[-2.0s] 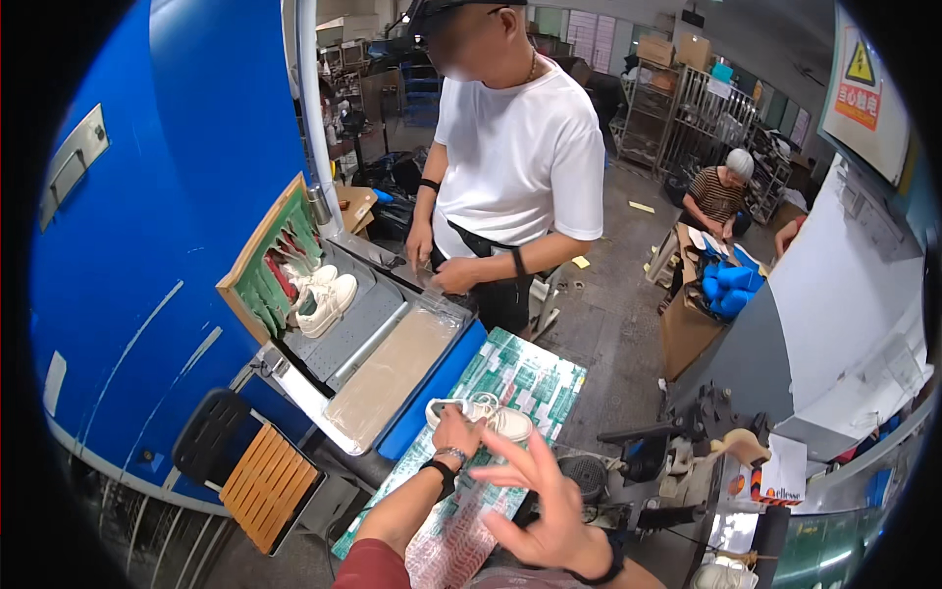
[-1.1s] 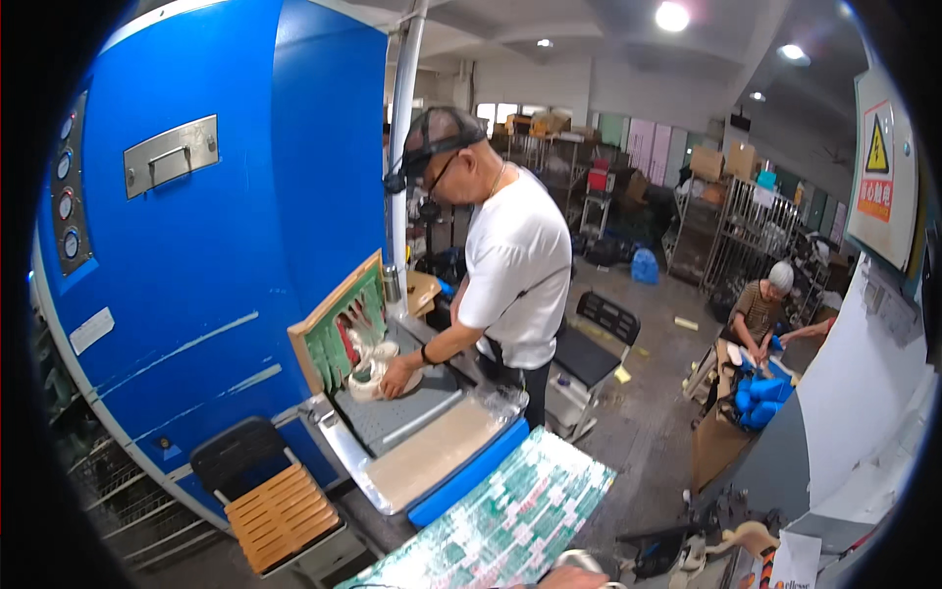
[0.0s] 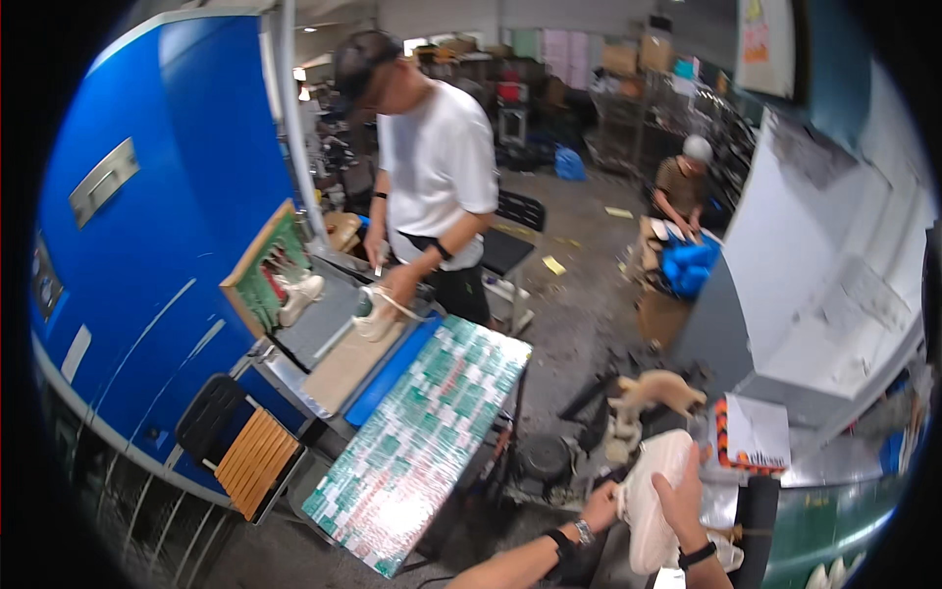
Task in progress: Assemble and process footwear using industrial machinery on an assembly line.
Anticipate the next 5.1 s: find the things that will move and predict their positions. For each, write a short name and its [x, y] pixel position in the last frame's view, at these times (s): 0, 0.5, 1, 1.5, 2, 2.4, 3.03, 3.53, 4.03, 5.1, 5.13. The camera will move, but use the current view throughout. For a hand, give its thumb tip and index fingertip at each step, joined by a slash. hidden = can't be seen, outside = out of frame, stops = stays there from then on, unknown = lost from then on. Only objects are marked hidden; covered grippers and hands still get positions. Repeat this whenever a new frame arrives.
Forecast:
white sneaker: [655, 498] [656, 499] [655, 501] [652, 523] [510, 579] [634, 587] [704, 573] outside stops
white sneaker: [721, 555] [721, 555] [721, 555] [721, 555] [721, 555] [721, 555] [737, 547] outside stops
green shoe last: hidden hidden hidden hidden [607, 479] [750, 583] outside outside outside hidden hidden
left hand: [628, 496]/[626, 496] [626, 509]/[632, 503] [629, 495]/[658, 503] [626, 507]/[651, 516] [513, 578]/[532, 555] outside/[653, 569] [707, 576]/[724, 560] outside outside outside outside
right hand: [656, 478]/[694, 444] [638, 489]/[689, 444] [638, 495]/[690, 451] [633, 524]/[697, 489] [624, 484]/[614, 468] outside outside outside outside outside outside

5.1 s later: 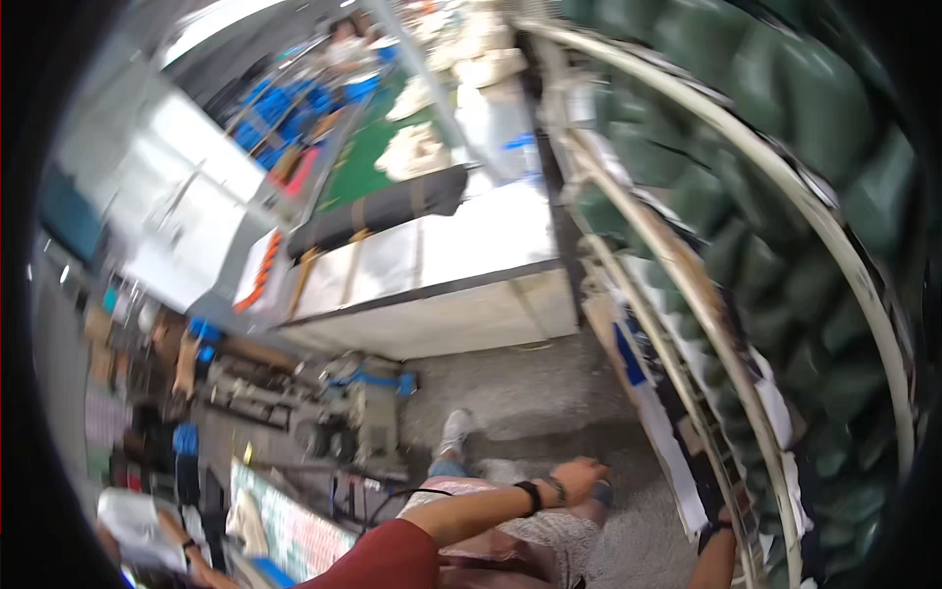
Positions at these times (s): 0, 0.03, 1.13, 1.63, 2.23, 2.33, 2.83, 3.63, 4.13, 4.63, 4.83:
white sneaker: [246, 523] [246, 523] [215, 510] [186, 431] [185, 349] [188, 355] [193, 362] [207, 352] [214, 363] stops
left hand: [591, 490]/[604, 472] [570, 483]/[578, 466] [251, 526]/[256, 539] [211, 428]/[214, 437] [246, 371]/[247, 371] [249, 372]/[251, 372] [254, 372]/[258, 368] [252, 370]/[252, 369] [257, 370]/[260, 362] [238, 369]/[237, 345] [245, 372]/[247, 350]
right hand: [736, 485]/[748, 485] [732, 483]/[746, 481] [410, 396]/[425, 389] [264, 374]/[276, 402] [214, 341]/[206, 323] [211, 348]/[202, 332] [205, 363]/[188, 349] [217, 343]/[204, 331] [218, 364]/[198, 356] [221, 364]/[199, 345] [221, 368]/[196, 346]

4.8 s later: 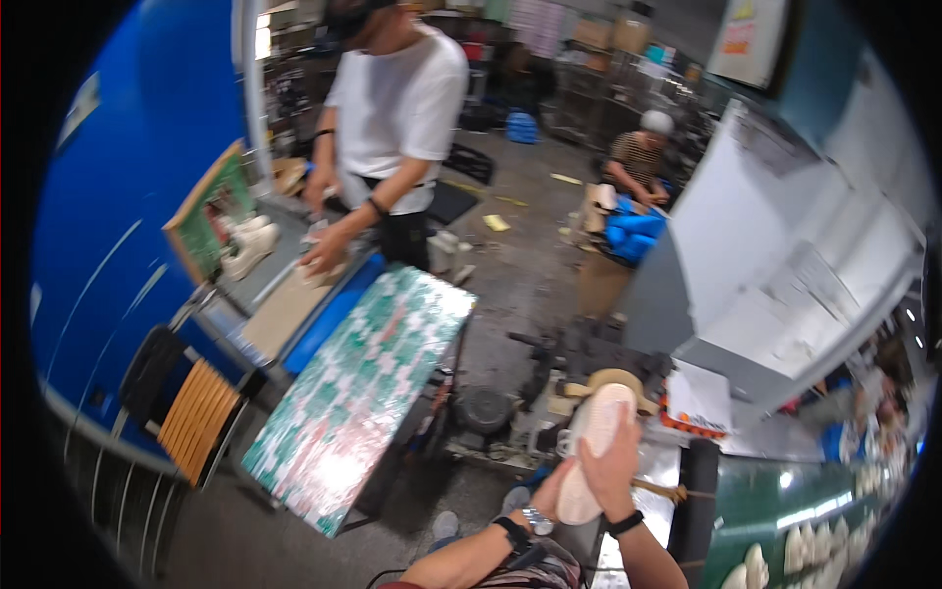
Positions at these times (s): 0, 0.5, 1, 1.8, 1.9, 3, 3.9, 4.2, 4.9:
white sneaker: [593, 449] [572, 487] [490, 521] [641, 522] stops
white sneaker: [319, 258] [319, 258] [319, 258] [319, 258] [319, 258] [386, 322] [509, 504] [584, 516] [595, 431]
green shoe last: hidden hidden [603, 447] hidden hidden hidden hidden outside outside
left hand: [571, 460]/[598, 463] [529, 498]/[547, 505] [453, 530]/[451, 512] [548, 516]/[543, 506] [527, 510]/[520, 502] [385, 313]/[365, 305] [496, 496]/[471, 489] [541, 509]/[535, 495] [579, 446]/[587, 438]
right hand: [583, 446]/[628, 405] [614, 492]/[636, 476] [611, 444]/[574, 436] [648, 545]/[645, 544] [645, 543]/[643, 542] [505, 547]/[515, 542] [558, 502]/[511, 495] [612, 511]/[606, 481] [587, 424]/[629, 382]

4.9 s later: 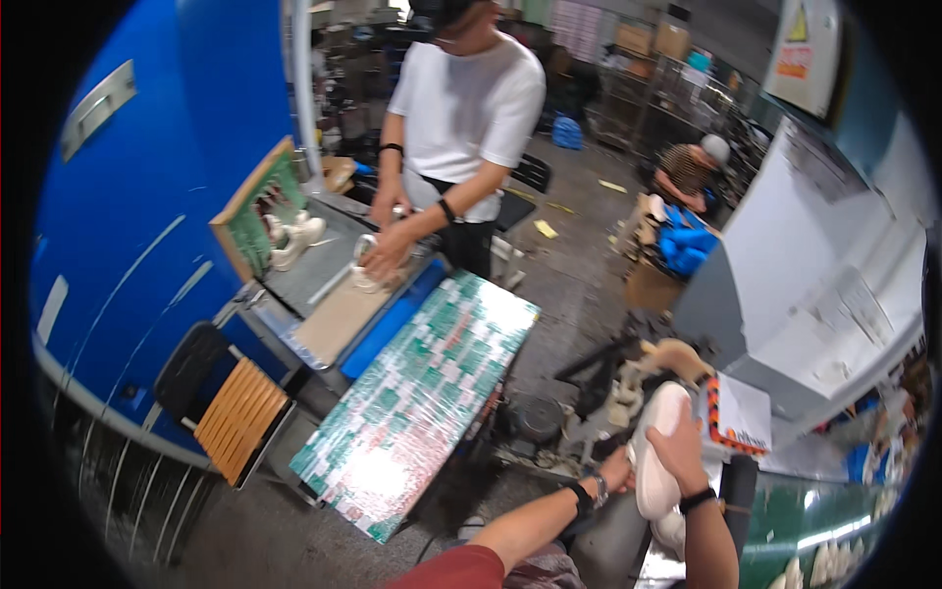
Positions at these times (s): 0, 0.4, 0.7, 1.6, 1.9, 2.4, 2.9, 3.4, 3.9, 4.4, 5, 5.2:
white sneaker: [670, 530] [670, 530] [670, 530] [670, 530] [670, 530] [708, 538] [788, 584] outside hidden hidden hidden hidden
white sneaker: [659, 446] [659, 464] [660, 466] [551, 552] [649, 571] [700, 572] outside outside hidden hidden hidden hidden
green shoe last: hidden hidden hidden [632, 450] [727, 548] outside outside outside outside hidden hidden hidden
left hand: [636, 458]/[643, 451] [615, 483]/[619, 499] [630, 459]/[654, 469] [526, 556]/[535, 524] [618, 582]/[632, 552] [668, 560]/[688, 541] [743, 575]/[765, 567] outside outside outside outside outside
right hand: [652, 439]/[692, 399] [648, 463]/[691, 421] [642, 465]/[698, 429] [640, 459]/[634, 439] [693, 575]/[737, 564] outside outside outside outside outside [348, 522]/[354, 520] [528, 482]/[488, 478]

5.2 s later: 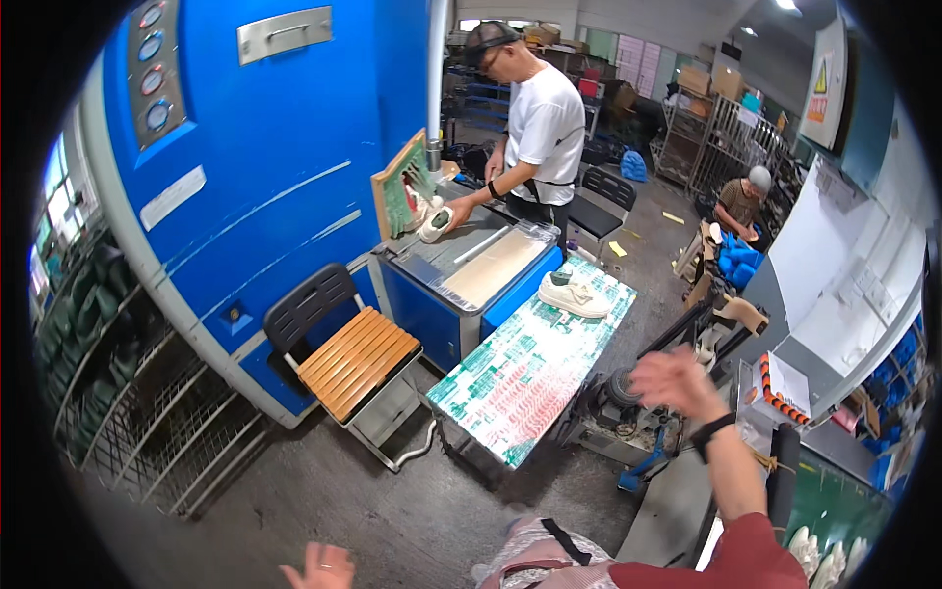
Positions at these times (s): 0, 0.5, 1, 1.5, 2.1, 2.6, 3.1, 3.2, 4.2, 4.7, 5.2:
white sneaker: [574, 297] [574, 297] [574, 297] [574, 297] [574, 297] [577, 297] [566, 310] [566, 311] [530, 369] [515, 394] [514, 395]
green shoe last: [559, 278] [559, 278] [559, 278] [559, 278] [559, 278] [560, 277] [551, 296] [549, 297] [519, 345] [499, 362] [583, 381]
left hand: [280, 571]/[311, 545] [240, 428]/[268, 398] [276, 341]/[307, 324] [290, 328]/[319, 315] [310, 354]/[341, 347] [389, 427]/[400, 444] [442, 507]/[447, 526] [450, 497]/[452, 518] [495, 377]/[476, 376] [517, 379]/[497, 366] [524, 382]/[512, 377]
right hand: [682, 347]/[648, 360] [777, 254]/[745, 244] [758, 231]/[725, 223] [769, 243]/[734, 234] [702, 240]/[670, 240] [607, 297]/[610, 283] [569, 309]/[573, 284] [567, 310]/[572, 287] [528, 358]/[548, 347] [713, 293]/[675, 287] [637, 385]/[614, 383]

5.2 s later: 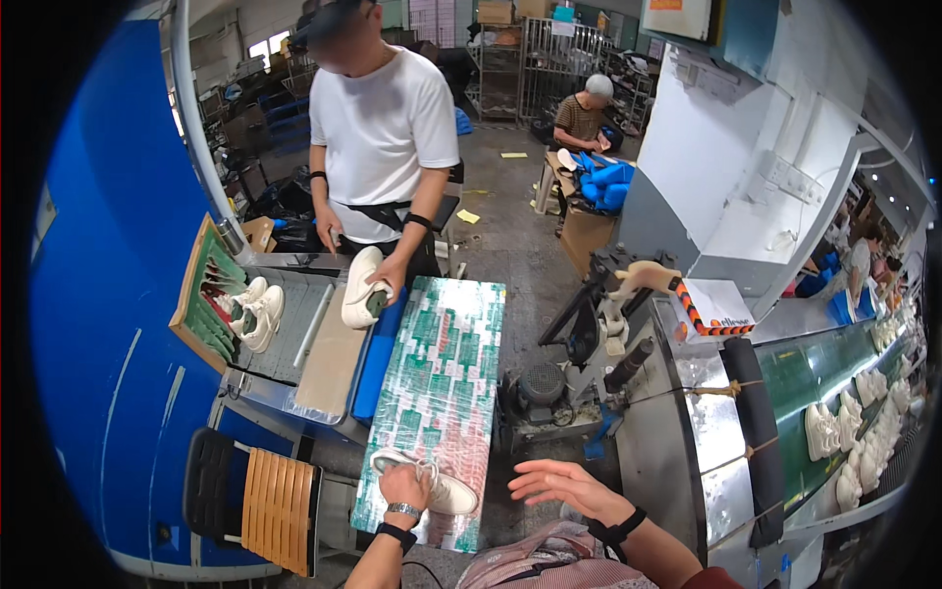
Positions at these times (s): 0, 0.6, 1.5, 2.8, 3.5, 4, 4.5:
white sneaker: [430, 484] [664, 431] [676, 367] [648, 437] [703, 413] [715, 426] [715, 426]
white sneaker: [364, 287] [364, 287] [364, 287] [364, 287] [364, 287] [364, 287] [437, 344]
green shoe last: [494, 445] [639, 405] hidden [669, 357] [763, 427] hidden hidden
left hand: [430, 475]/[415, 477] [644, 442]/[632, 442] [644, 388]/[643, 376] [639, 463]/[633, 443] [702, 428]/[687, 403] [659, 437]/[651, 419] [435, 341]/[398, 343]
right hand: [550, 475]/[523, 469] [671, 422]/[640, 424] [670, 368]/[683, 326] [700, 370]/[666, 374] [766, 433]/[748, 435] [735, 481]/[752, 462] [713, 498]/[731, 485]

